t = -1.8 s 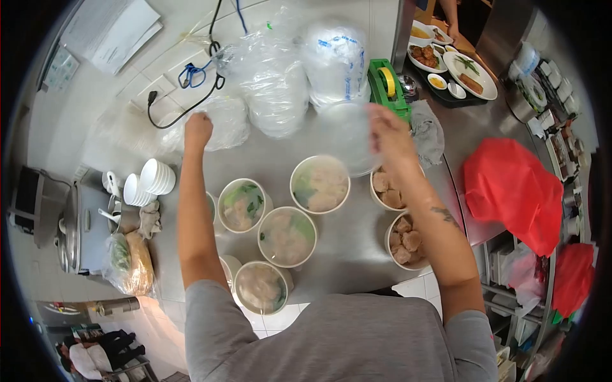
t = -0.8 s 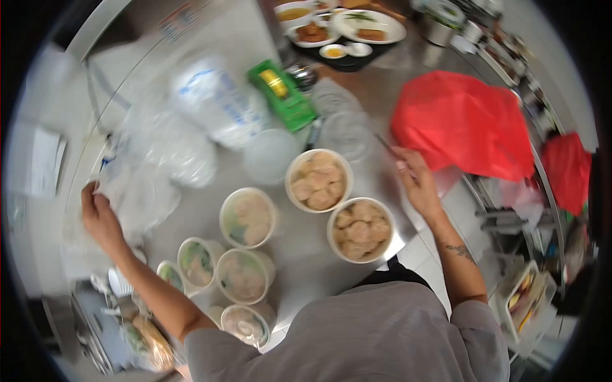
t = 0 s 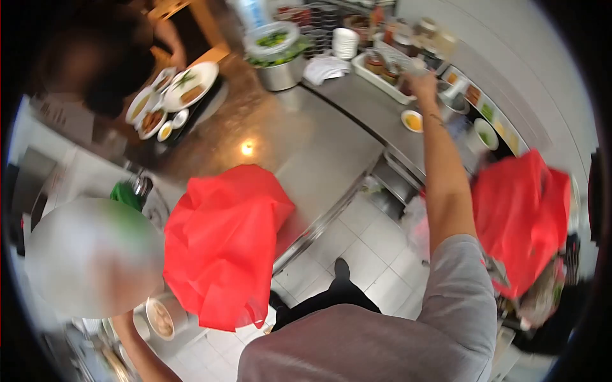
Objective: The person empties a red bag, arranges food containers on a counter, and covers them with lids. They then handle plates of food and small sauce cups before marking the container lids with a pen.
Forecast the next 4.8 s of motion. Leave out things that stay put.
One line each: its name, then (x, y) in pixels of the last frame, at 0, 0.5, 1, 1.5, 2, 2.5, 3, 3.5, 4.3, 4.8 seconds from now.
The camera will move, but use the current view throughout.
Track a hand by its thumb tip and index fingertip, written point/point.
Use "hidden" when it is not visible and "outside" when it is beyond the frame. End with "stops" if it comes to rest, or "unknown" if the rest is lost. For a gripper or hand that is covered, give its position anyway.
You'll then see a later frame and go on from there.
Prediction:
clear plastic lid: (156, 249) (156, 249) (156, 249) (156, 249) (156, 249) (158, 249) (159, 249) (156, 240) (138, 281) (134, 279)
seasoning squeeze bottle: (413, 74) (274, 40) (121, 316) (133, 326) (138, 329) (348, 42) (405, 66) hidden hidden hidden
left hand: (121, 263)/(112, 241) (99, 258)/(78, 229) (124, 326)/(115, 310) (139, 342)/(126, 320) (148, 337)/(127, 313) (227, 131)/(212, 102) (144, 243)/(140, 242) (146, 239)/(148, 233) (133, 284)/(125, 270) (131, 274)/(123, 267)
right hand: (405, 72)/(424, 72) (261, 43)/(281, 16) (137, 340)/(119, 318) (148, 341)/(130, 325) (159, 303)/(143, 273) (334, 49)/(336, 44) (400, 69)/(409, 66) (132, 273)/(135, 248) (135, 260)/(132, 257) (141, 267)/(133, 256)

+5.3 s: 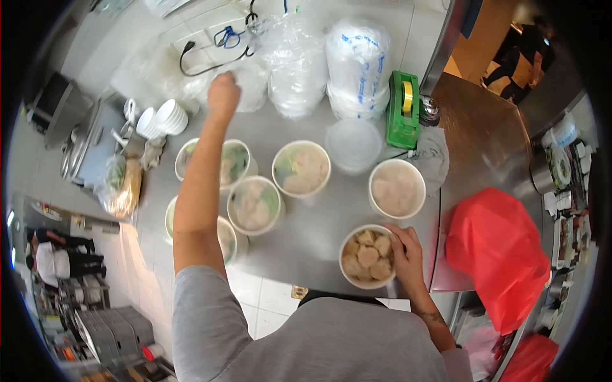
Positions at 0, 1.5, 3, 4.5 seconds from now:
clear plastic lid: (397, 188) (397, 188) (397, 188) (400, 218)
clear plastic lid: hidden (329, 240) (308, 243) (308, 243)
paper tub of meatballs: (396, 190) (396, 190) (396, 190) (395, 218)
paper tub of meatballs: (369, 256) (330, 243) (309, 244) (309, 244)
left hand: (232, 84)/(234, 81) (312, 229)/(308, 230) (402, 263)/(398, 264) (393, 241)/(364, 224)
right hand: (393, 237)/(389, 226) (350, 218)/(347, 216) (410, 123)/(399, 127) (417, 200)/(403, 189)

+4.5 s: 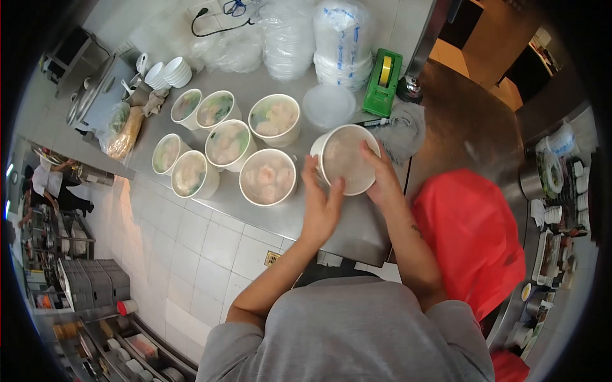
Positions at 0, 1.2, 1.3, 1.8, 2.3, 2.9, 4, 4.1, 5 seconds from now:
clear plastic lid: (268, 177) (268, 177) (268, 177) (268, 177) (268, 177) (280, 218) (363, 229) stops
paper tub of meatballs: (346, 160) (358, 170) stops
paper tub of meatballs: (268, 179) (268, 179) (268, 179) (268, 179) (268, 179) (280, 220) (361, 230) stops
strip of clear tape: hidden (353, 152) (354, 155) (265, 176) (266, 191) hidden hidden hidden hidden
strip of clear tape: hidden hidden hidden hidden hidden hidden (360, 154) (357, 160) (254, 97)
left hand: (337, 177)/(314, 160) (334, 202)/(331, 204) (336, 203)/(333, 204) (246, 225)/(246, 235) (236, 213)/(230, 216) (261, 199)/(266, 196) (342, 206)/(340, 204) (336, 206)/(335, 205) (242, 148)/(246, 158)
right hand: (366, 143)/(358, 136) (378, 94)/(375, 94) (376, 96)/(372, 95) (281, 137)/(293, 109) (290, 171)/(299, 158) (285, 203)/(297, 191) (377, 97)/(374, 97) (366, 103)/(364, 106) (260, 49)/(266, 26)

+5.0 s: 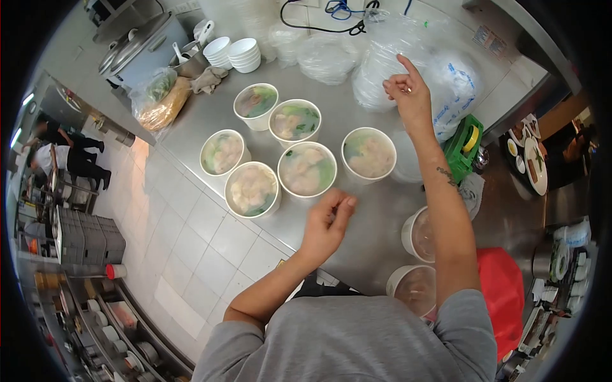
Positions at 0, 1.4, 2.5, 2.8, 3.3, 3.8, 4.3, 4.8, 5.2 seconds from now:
strip of clear tape: (373, 143) (197, 146) (287, 123) (338, 218) (368, 312) hidden hidden hidden hidden
left hand: (349, 200)/(347, 210) (181, 187)/(184, 197) (234, 145)/(231, 155) (275, 224)/(270, 227) (368, 297)/(357, 293) (381, 329)/(391, 325) (326, 356)/(329, 358) outside outside
right hand: (386, 84)/(397, 59) (224, 98)/(227, 70) (357, 92)/(398, 83) (426, 204)/(442, 186) (371, 335)/(368, 324) (391, 349)/(396, 323) (329, 364)/(337, 361) (314, 380)/(312, 369) outside

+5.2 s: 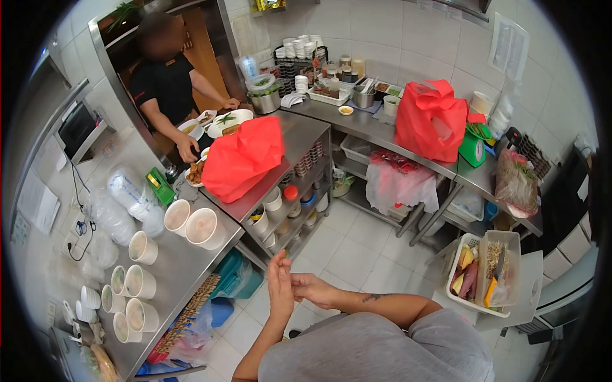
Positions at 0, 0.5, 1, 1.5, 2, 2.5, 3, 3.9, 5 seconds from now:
square plate of fried chicken: (196, 173) (196, 173) (196, 173) (199, 169) (201, 172) (201, 140) (263, 123) (289, 121) (289, 121)
left hand: (282, 268)/(285, 256) (291, 278)/(292, 274) (186, 231)/(187, 226) (191, 178)/(192, 183) (194, 184)/(198, 184) (190, 150)/(193, 147) (247, 126)/(251, 125) (210, 136)/(211, 134) (254, 110)/(255, 109)
right hand: (286, 289)/(279, 288) (299, 270)/(297, 278) (232, 231)/(229, 237) (282, 216)/(286, 231) (339, 243)/(344, 250) (351, 236)/(354, 240) (359, 241)/(362, 248) (290, 116)/(292, 119) (312, 113)/(311, 117)

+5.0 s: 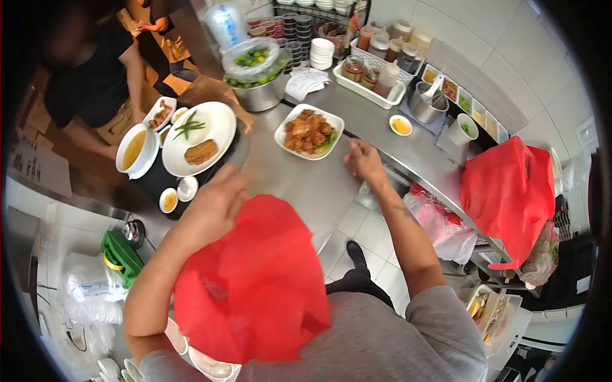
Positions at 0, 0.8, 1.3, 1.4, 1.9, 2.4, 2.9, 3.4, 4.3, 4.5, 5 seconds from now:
square plate of fried chicken: (309, 132) (309, 132) (309, 132) (309, 132) (272, 144) (231, 147) (141, 147) stops
small cup of yellow sauce: (401, 125) (405, 127) (390, 107) (370, 97) (224, 131) (197, 173) (191, 175) stops
left hand: (246, 201)/(249, 193) (409, 138)/(409, 113) (393, 119)/(392, 99) (374, 108)/(371, 88) (231, 141)/(222, 121) (205, 180)/(195, 166) (148, 295)/(150, 298) (232, 378)/(237, 371) outside outside (137, 298)/(134, 301)
right hand: (355, 144)/(350, 146) (421, 140)/(422, 127) (378, 140)/(368, 138) (361, 132)/(353, 128) (298, 134)/(293, 128) (245, 137)/(242, 134) (289, 129)/(285, 134) (347, 155)/(340, 170) (263, 197)/(258, 206) (278, 183)/(284, 190) (380, 191)/(376, 184)

